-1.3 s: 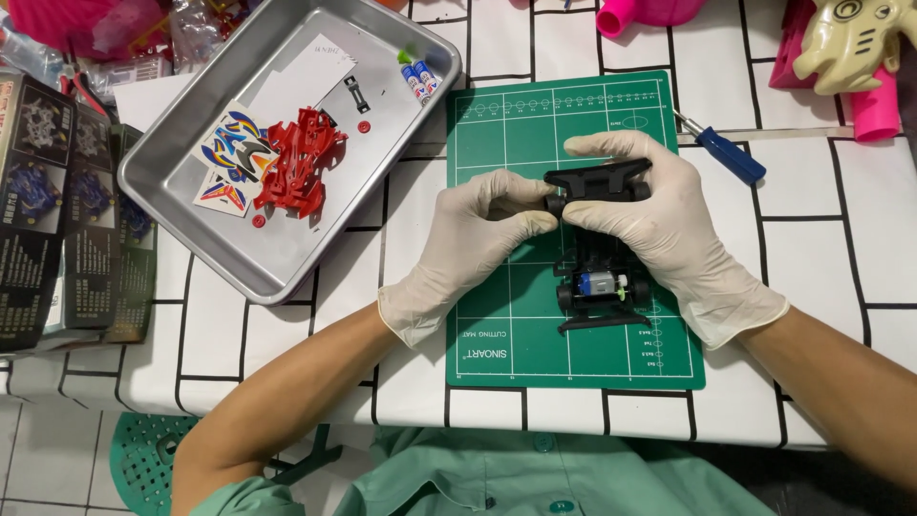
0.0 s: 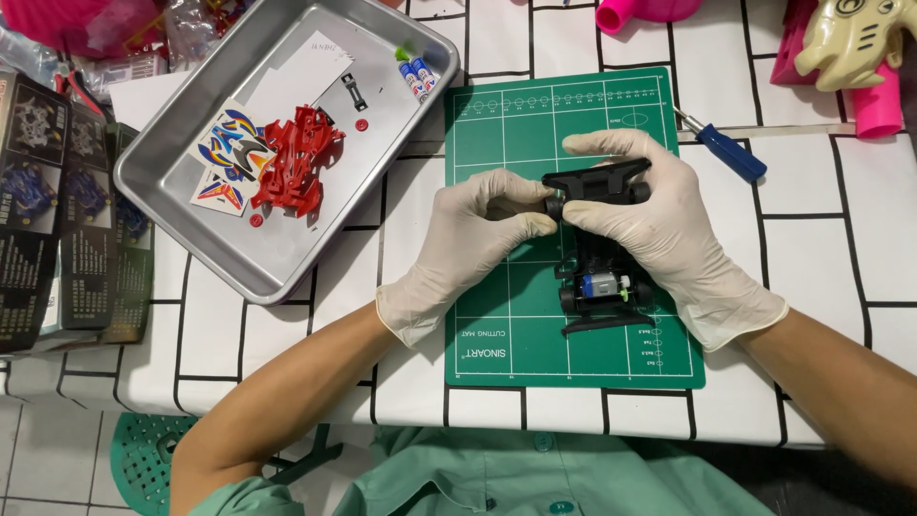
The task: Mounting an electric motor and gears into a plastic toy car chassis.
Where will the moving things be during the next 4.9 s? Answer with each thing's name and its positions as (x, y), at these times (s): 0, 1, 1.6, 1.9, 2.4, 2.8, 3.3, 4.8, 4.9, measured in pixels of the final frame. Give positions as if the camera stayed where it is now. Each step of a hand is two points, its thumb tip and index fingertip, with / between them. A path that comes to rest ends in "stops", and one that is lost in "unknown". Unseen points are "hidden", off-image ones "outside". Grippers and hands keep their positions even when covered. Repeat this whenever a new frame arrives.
black toy car chassis with motor: (602, 245) (604, 243) (602, 244) (598, 240) (604, 242) (599, 234) (561, 214) stops
left hand: (554, 226)/(545, 199) (551, 222)/(546, 193) (555, 230)/(549, 197) (553, 211)/(551, 182) (553, 230)/(552, 201) (564, 229)/(558, 172) (527, 180)/(527, 154) (524, 182)/(522, 163) (524, 179)/(521, 163)
right hand: (564, 211)/(573, 147) (569, 211)/(576, 143) (567, 211)/(574, 149) (571, 208)/(578, 133) (570, 214)/(579, 129) (574, 202)/(587, 122) (590, 171)/(576, 129) (591, 169)/(584, 159) (591, 168)/(584, 162)

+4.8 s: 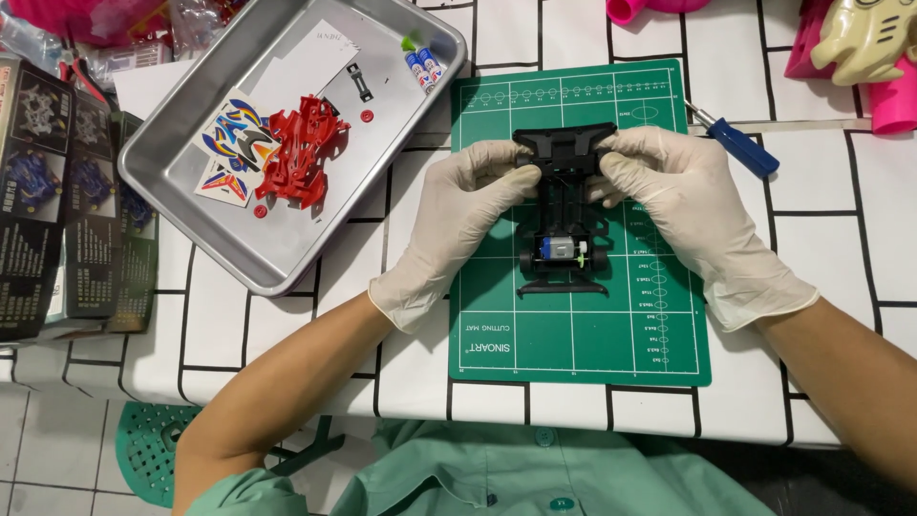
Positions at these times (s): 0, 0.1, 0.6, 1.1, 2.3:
black toy car chassis with motor: (563, 208) (562, 208) (565, 213) (572, 224) (570, 232)
left hand: (534, 175)/(531, 155) (533, 172)/(530, 156) (548, 186)/(534, 127) (555, 199)/(542, 138) (547, 194)/(536, 152)
right hand: (601, 162)/(595, 152) (601, 161)/(594, 155) (583, 198)/(605, 104) (583, 188)/(581, 136) (579, 186)/(572, 154)

